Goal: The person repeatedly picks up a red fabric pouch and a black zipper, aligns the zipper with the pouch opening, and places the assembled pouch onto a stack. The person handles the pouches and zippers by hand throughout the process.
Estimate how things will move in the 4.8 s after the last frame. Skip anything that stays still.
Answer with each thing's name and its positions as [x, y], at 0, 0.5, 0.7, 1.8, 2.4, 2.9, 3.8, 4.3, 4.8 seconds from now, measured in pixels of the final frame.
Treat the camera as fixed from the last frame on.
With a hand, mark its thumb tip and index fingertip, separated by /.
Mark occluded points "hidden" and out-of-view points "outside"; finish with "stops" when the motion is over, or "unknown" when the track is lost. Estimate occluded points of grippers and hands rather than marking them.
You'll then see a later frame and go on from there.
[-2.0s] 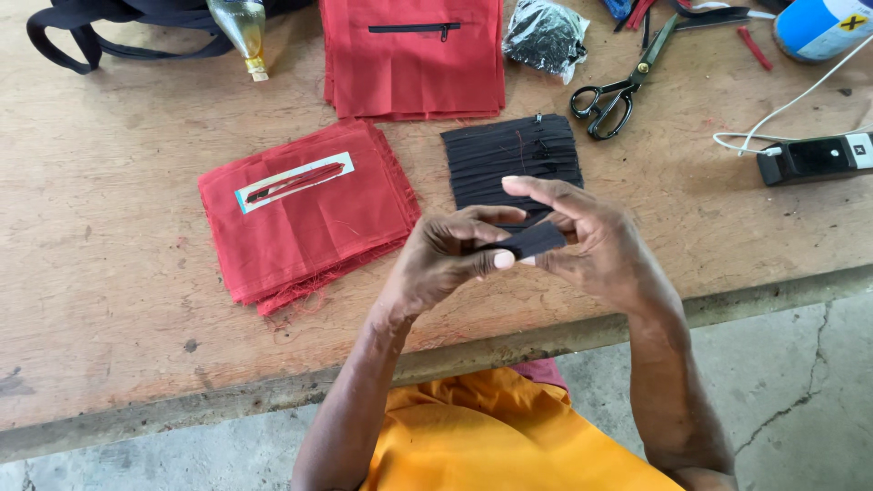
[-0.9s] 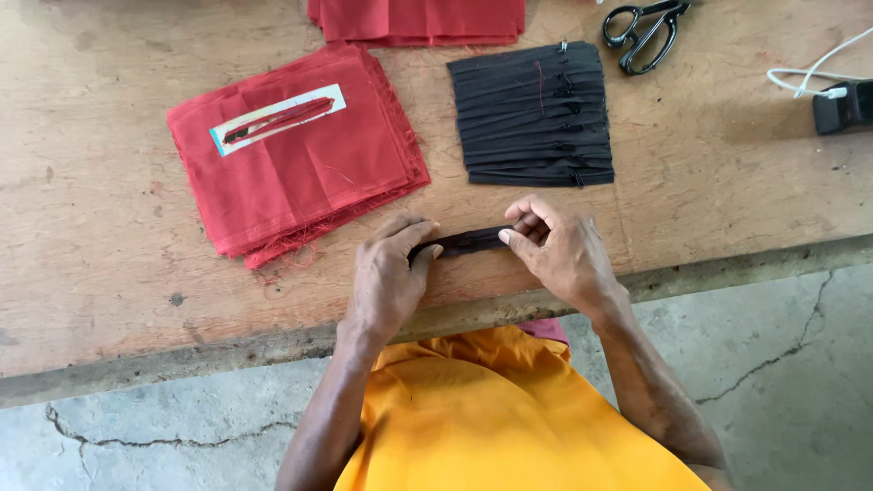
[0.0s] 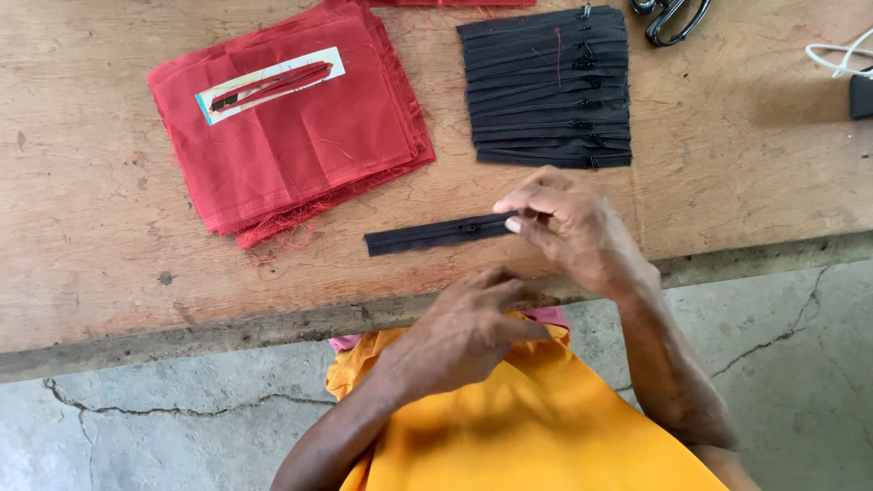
black zipper: [447, 233] [455, 232] [457, 227] [461, 232] [454, 269] stops
red fabric pouch panel with slit: [285, 116] [285, 116] [285, 116] [285, 116] [285, 116] [285, 116] [269, 147] [279, 159] [276, 133]
left hand: [511, 338]/[554, 336] [452, 258]/[457, 231] [463, 249]/[460, 224] [460, 240]/[461, 223] [391, 168]/[389, 137] [352, 125]/[355, 111] [356, 110]/[345, 121] [326, 116]/[321, 95] [257, 78]/[262, 82]
right hand: [512, 225]/[499, 208] [486, 241]/[475, 224] [485, 240]/[478, 219] [516, 224]/[514, 208] [483, 172]/[467, 151] [421, 123]/[412, 100] [388, 148]/[395, 123] [364, 132]/[348, 111] [350, 143]/[319, 84]

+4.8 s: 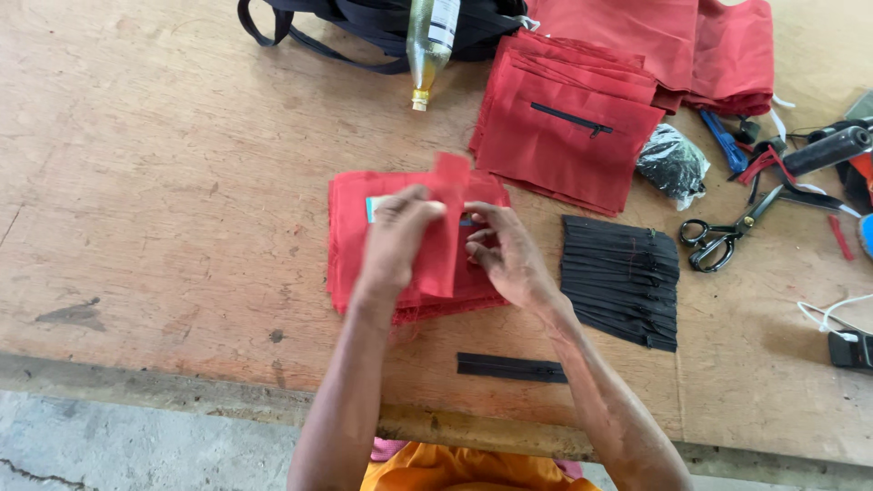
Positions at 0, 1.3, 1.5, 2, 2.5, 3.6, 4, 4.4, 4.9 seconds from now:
red fabric pouch panel with slit: [436, 229] [503, 214] [514, 242] [540, 276] [571, 302] [555, 325] [562, 328] [553, 314] [560, 330]
left hand: [446, 194]/[444, 198] [413, 202]/[413, 199] [436, 209]/[421, 196] [467, 234]/[475, 225] [509, 269]/[519, 254] [534, 302]/[539, 289] [525, 296]/[532, 285] [514, 290]/[517, 276] [515, 295]/[521, 280]
right hand: [470, 250]/[467, 208] [589, 209]/[581, 185] [587, 224]/[586, 202] [616, 265]/[619, 248] [656, 297]/[660, 283] [612, 310]/[621, 290] [634, 317]/[631, 283] [627, 307]/[629, 294] [637, 307]/[608, 295]

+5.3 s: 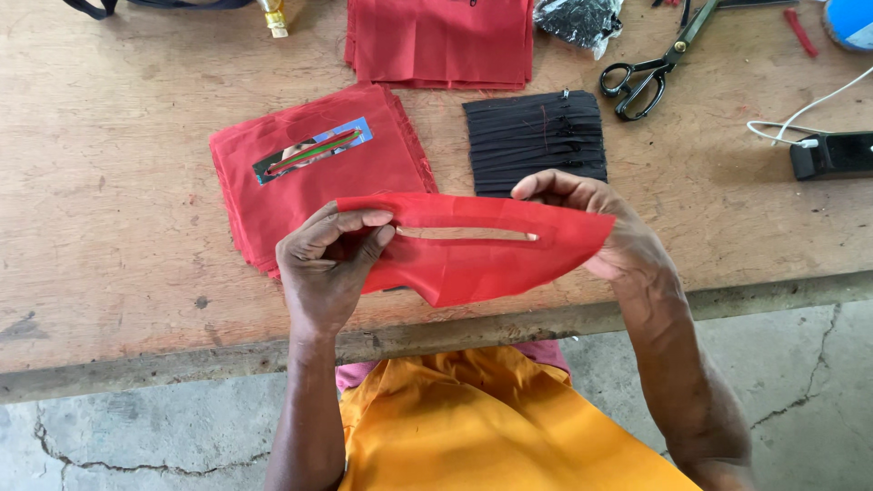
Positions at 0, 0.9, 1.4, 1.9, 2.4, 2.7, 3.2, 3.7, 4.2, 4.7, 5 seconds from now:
red fabric pouch panel with slit: [469, 250] [465, 234] [491, 263] [508, 273] [506, 265] [511, 260] [517, 269] [509, 241] [492, 208] [506, 220] [514, 217]
left hand: [389, 231]/[384, 214] [381, 220]/[372, 204] [463, 259]/[458, 218] [493, 255]/[505, 240] [479, 221]/[472, 226] [496, 234]/[488, 238] [448, 211]/[449, 207] [382, 189]/[428, 181] [426, 201]/[378, 157] [481, 216]/[501, 192] [481, 209]/[476, 178]
right hand: [545, 209]/[526, 191] [594, 199]/[522, 194] [532, 215]/[537, 205] [520, 234]/[533, 221] [529, 233]/[537, 219] [514, 240]/[525, 223] [562, 226]/[564, 208] [568, 165]/[572, 151] [561, 172]/[559, 156] [548, 191]/[538, 179] [550, 189]/[544, 178]

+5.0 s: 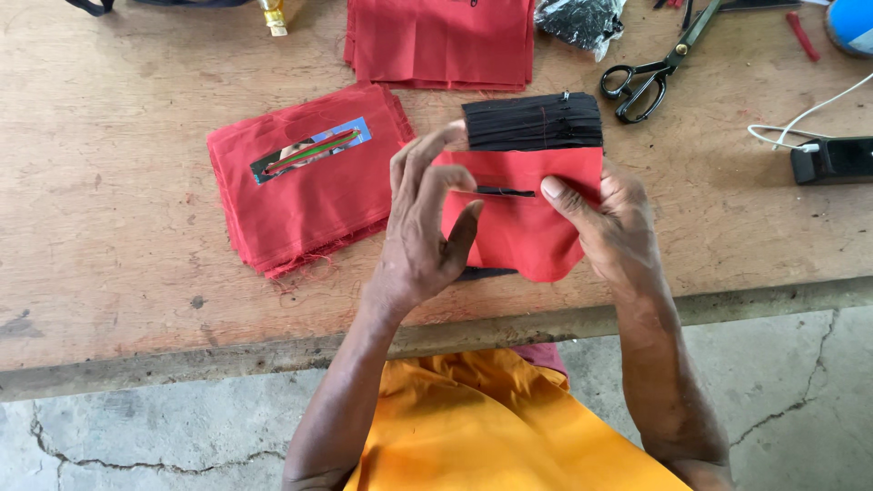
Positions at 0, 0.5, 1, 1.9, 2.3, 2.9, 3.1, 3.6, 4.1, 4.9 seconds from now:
red fabric pouch panel with slit: [511, 214] [482, 194] [493, 142] [497, 142] [488, 146] [496, 173] [522, 160] [504, 200] [507, 241] [473, 155]
left hand: [477, 206]/[473, 175] [462, 197]/[467, 173] [463, 210]/[442, 164] [454, 208]/[466, 164] [480, 226]/[469, 157] [463, 187]/[463, 158] [454, 191]/[460, 157] [464, 207]/[449, 166] [478, 233]/[499, 195] [440, 209]/[447, 149]
right hand: [547, 186]/[542, 174] [492, 245]/[498, 241] [490, 233]/[503, 211] [494, 183]/[495, 189] [498, 180]/[503, 181] [495, 208]/[489, 201] [509, 199]/[506, 203] [514, 177]/[523, 175] [502, 147]/[500, 136] [522, 197]/[530, 181]

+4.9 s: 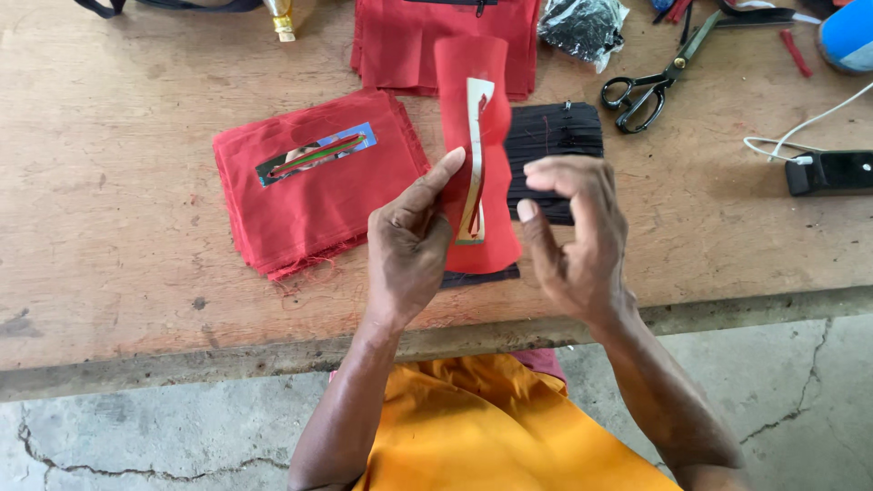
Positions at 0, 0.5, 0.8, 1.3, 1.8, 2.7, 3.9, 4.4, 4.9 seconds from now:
red fabric pouch panel with slit: [477, 161] [490, 227] [499, 205] [502, 237] [472, 157] [479, 218] [502, 353] [466, 322] [463, 321]
left hand: [444, 213]/[453, 155] [486, 220]/[483, 209] [479, 216]/[487, 204] [493, 230]/[506, 204] [444, 220]/[455, 152] [387, 186]/[350, 169] [383, 310]/[365, 287] [391, 311]/[391, 303] [397, 308]/[377, 278]
right hand: [524, 202]/[532, 187] [489, 154]/[503, 156] [526, 144]/[529, 145] [467, 175]/[467, 165] [487, 266]/[497, 214] [577, 182]/[580, 170] [593, 276]/[599, 258] [526, 291]/[532, 282] [524, 295]/[531, 286]

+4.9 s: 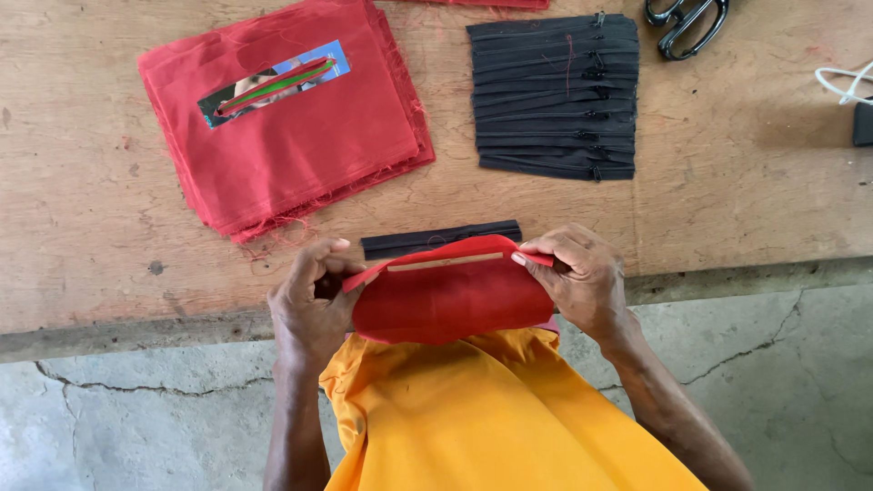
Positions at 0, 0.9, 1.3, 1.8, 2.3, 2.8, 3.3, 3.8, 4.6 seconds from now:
left hand: [368, 274]/[341, 242] [371, 279]/[368, 264] [364, 279]/[362, 264] [370, 266]/[357, 260] [372, 264]/[359, 261] [375, 264]/[360, 259] [375, 264]/[356, 258] [372, 261]/[354, 253] [370, 260]/[355, 251]
right hand: [518, 258]/[527, 249] [522, 259]/[529, 249] [523, 253]/[531, 243] [520, 248]/[532, 235] [520, 247]/[532, 237] [519, 248]/[543, 251] [518, 248]/[548, 230] [471, 258]/[469, 243] [464, 259]/[459, 247]

